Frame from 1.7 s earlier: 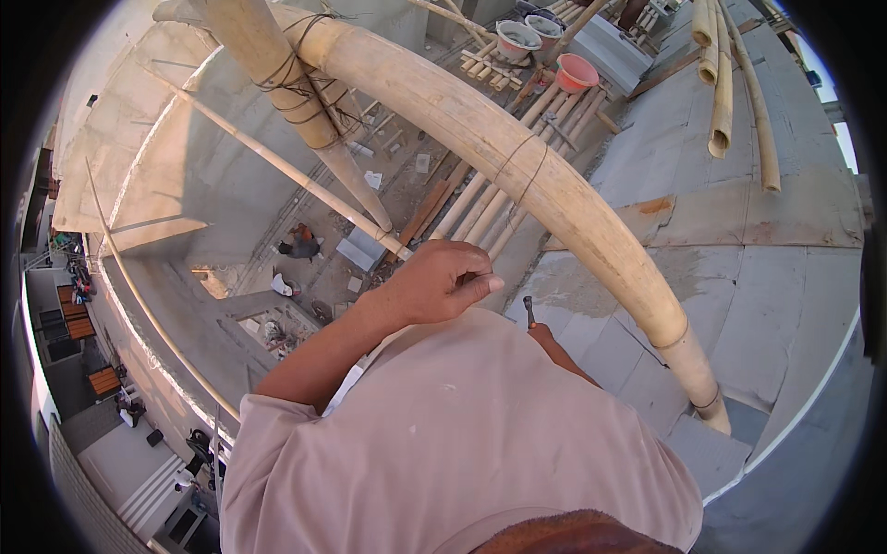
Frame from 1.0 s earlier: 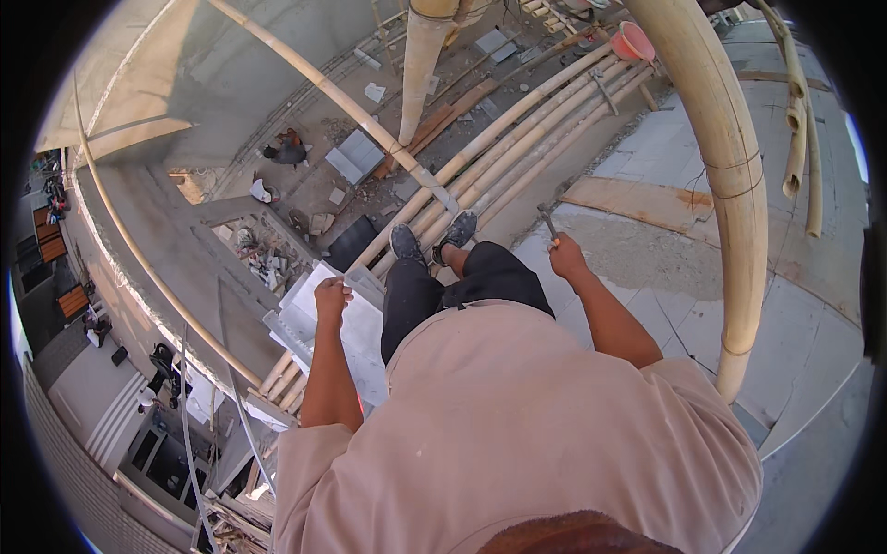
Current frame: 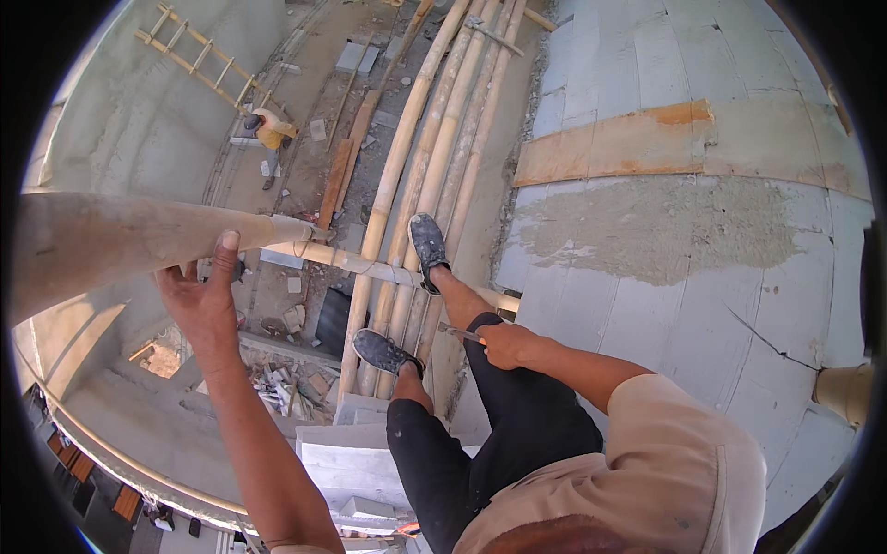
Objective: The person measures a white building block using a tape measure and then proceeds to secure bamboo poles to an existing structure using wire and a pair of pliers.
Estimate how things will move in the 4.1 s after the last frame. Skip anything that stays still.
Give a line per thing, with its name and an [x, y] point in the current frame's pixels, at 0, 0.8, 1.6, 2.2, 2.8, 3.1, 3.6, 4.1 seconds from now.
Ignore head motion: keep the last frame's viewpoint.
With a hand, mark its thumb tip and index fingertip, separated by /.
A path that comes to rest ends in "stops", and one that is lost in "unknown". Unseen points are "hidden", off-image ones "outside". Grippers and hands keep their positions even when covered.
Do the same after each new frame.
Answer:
metal pliers: [460, 334] [478, 284] [499, 199] [550, 164] [547, 56] [552, 33] outside hidden
left hand: [232, 236]/[168, 221] [205, 245]/[177, 247] [194, 179]/[167, 204] [253, 70]/[222, 101] [333, 32]/[312, 59] [366, 57]/[355, 86] [395, 43]/[385, 71] outside
right hand: [488, 349]/[484, 338] [508, 298]/[496, 270] [520, 213]/[513, 204] [551, 183]/[557, 187] [565, 75]/[556, 75] [567, 49]/[564, 52] outside outside

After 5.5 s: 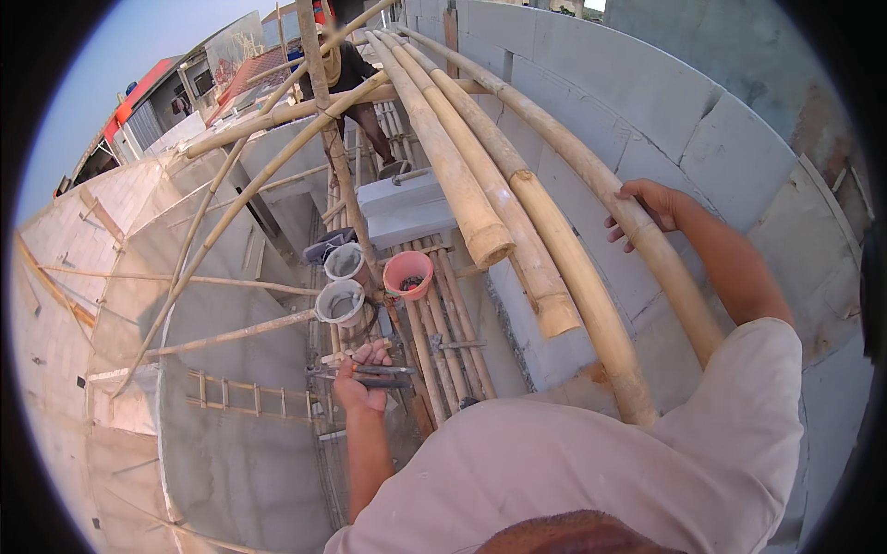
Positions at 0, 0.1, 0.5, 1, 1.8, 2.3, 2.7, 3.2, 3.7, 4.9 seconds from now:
metal pliers: [371, 374] [370, 382] [383, 387] [385, 394] [470, 297] [488, 297] [486, 298] [491, 293] [456, 313] [307, 380]
long bamboo pole: [599, 180] [591, 180] [572, 194] [568, 188] [568, 198] [566, 198] [565, 203] [567, 200] [562, 194] [575, 204]
left hand: [341, 358]/[365, 346] [345, 362]/[369, 351] [357, 370]/[382, 361] [358, 375]/[384, 368] [450, 242]/[492, 256] [458, 235]/[504, 247] [454, 234]/[498, 248] [452, 233]/[496, 246] [429, 272]/[465, 294] [290, 376]/[295, 350]
right hand: [613, 190]/[608, 207] [602, 198]/[598, 203] [593, 203]/[587, 213] [580, 204]/[579, 201] [587, 209]/[575, 216] [584, 210]/[569, 217] [583, 210]/[569, 221] [586, 213]/[571, 223] [588, 196]/[569, 221] [276, 359]/[271, 354]

